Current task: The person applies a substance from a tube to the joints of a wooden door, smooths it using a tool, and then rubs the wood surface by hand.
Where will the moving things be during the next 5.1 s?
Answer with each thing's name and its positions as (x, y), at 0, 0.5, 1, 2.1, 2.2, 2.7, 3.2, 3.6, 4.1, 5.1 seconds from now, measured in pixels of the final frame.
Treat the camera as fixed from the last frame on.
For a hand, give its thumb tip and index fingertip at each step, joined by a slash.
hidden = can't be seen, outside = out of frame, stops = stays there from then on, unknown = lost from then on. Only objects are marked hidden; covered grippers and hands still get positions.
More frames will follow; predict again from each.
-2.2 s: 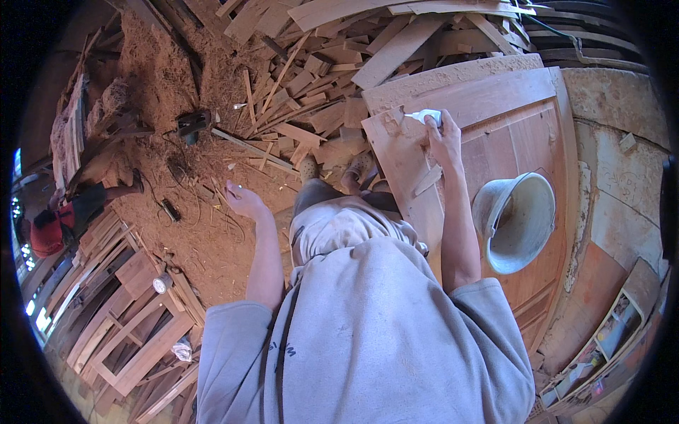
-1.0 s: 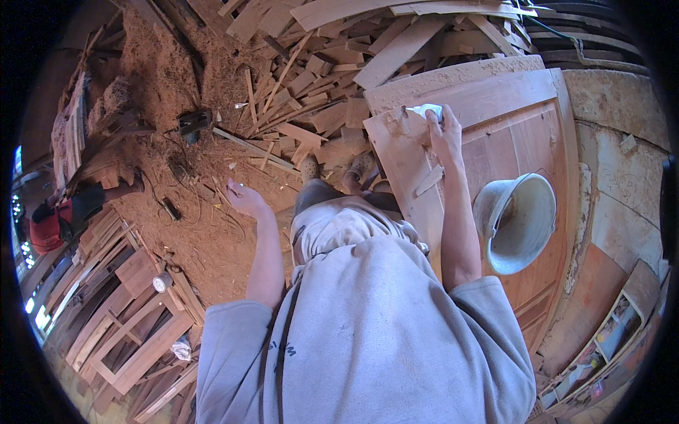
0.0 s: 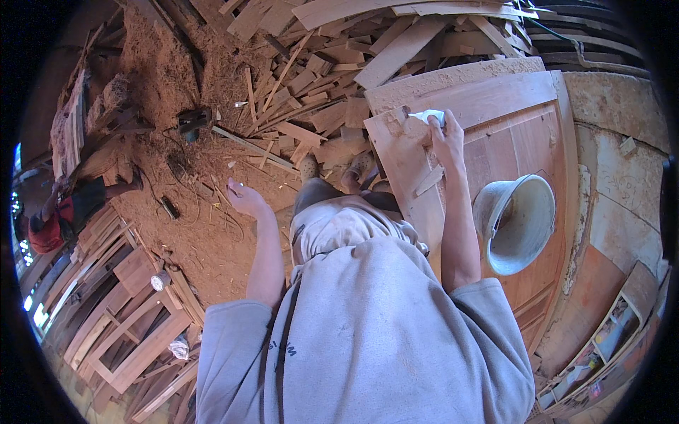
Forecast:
small white glue bottle: (432, 117) (432, 119) (432, 120) (428, 110) (430, 111) (442, 109) (443, 106) (437, 113) (446, 115) (445, 108)
small white bottle cap: (241, 184) (242, 185) (244, 184) (241, 186) (241, 185) (242, 187) (236, 233) (246, 215) (245, 180) (246, 198)
right hand: (431, 117)/(437, 122) (431, 120)/(437, 125) (431, 121)/(436, 126) (427, 112)/(433, 115) (428, 112)/(434, 116) (440, 110)/(438, 111) (442, 106)/(437, 108) (437, 113)/(433, 115) (445, 114)/(441, 118) (443, 107)/(440, 110)

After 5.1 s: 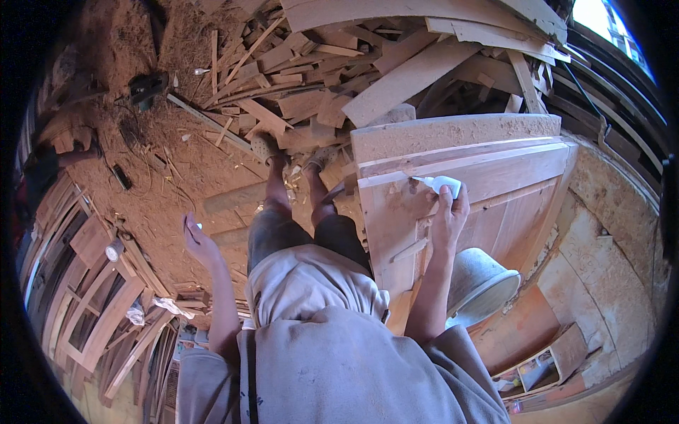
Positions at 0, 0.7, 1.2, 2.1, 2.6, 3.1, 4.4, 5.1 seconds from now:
small white glue bottle: (447, 185) (447, 185) (457, 166) (449, 164) stops
small white bottle cap: (199, 226) (199, 227) (196, 233) (193, 242) (196, 242) (200, 243) stops
left hand: (190, 224)/(187, 214) (189, 226)/(188, 216) (186, 230)/(183, 220) (183, 241)/(184, 230) (185, 242)/(185, 230) (190, 242)/(187, 234) (192, 243)/(194, 233) (191, 242)/(193, 232)
right hand: (446, 185)/(440, 184) (448, 183)/(441, 183) (455, 167)/(452, 168) (446, 166)/(444, 167) stops

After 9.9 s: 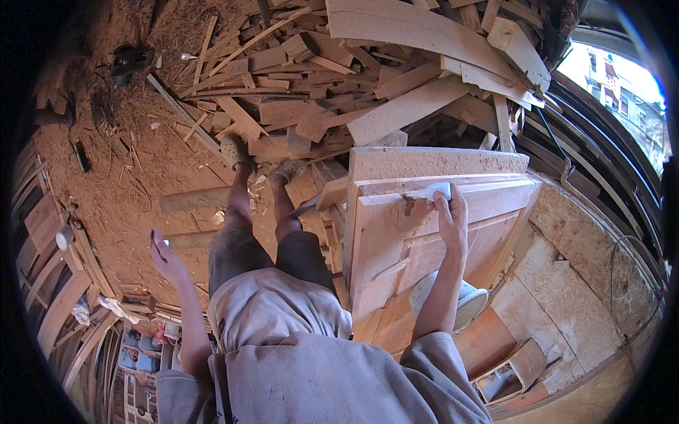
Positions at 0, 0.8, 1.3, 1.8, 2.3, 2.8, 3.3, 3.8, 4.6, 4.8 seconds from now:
small white glue bottle: (438, 191) (438, 191) (444, 193) (461, 212) (345, 279) (155, 348) (163, 369) (165, 387) (160, 380) (159, 377)
small white bottle cap: (165, 243) (165, 243) (174, 237) (230, 204) (225, 250) (92, 318) (135, 351) (164, 385) stops
left hand: (155, 239)/(157, 229) (155, 239)/(153, 228) (164, 233)/(166, 222) (221, 198)/(230, 189) (189, 244)/(231, 229) (64, 308)/(100, 304) (130, 357)/(144, 345) (163, 390)/(170, 383) (170, 396)/(173, 391) (169, 392)/(166, 387)
right hand: (436, 192)/(433, 193) (436, 192)/(432, 192) (442, 194)/(437, 194) (465, 217)/(458, 206) (353, 298)/(345, 260) (155, 362)/(153, 331) (156, 372)/(162, 359) (162, 390)/(167, 382) (156, 382)/(161, 374) (155, 378)/(161, 373)

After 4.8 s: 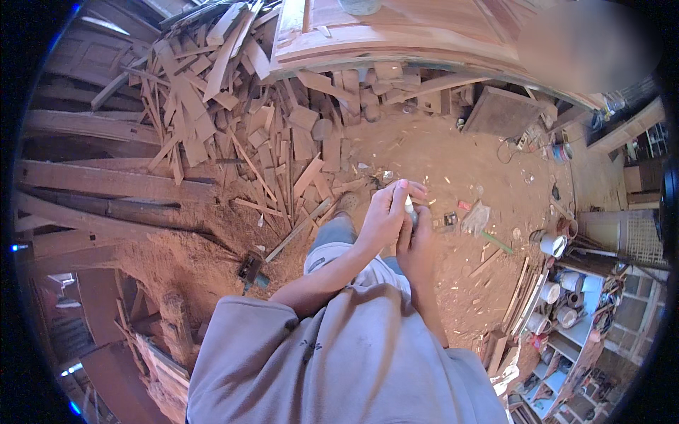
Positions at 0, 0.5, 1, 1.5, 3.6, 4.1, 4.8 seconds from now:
small white glue bottle: (413, 215) (418, 220) (396, 247) (370, 249) (387, 55) (355, 51) (379, 45)
small white bottle cap: (408, 204) (413, 208) (386, 236) (363, 243) (380, 50) (352, 44) (384, 36)
left hand: (403, 183)/(418, 201) (405, 192)/(428, 213) (377, 224)/(405, 238) (353, 234)/(358, 221) (390, 55)/(382, 54) (358, 48)/(350, 47) (291, 70)/(285, 81)
right hand: (403, 215)/(408, 209) (409, 222)/(420, 206) (385, 246)/(391, 229) (366, 246)/(361, 251) (402, 58)/(393, 54) (360, 56)/(357, 56) (377, 46)/(379, 46)

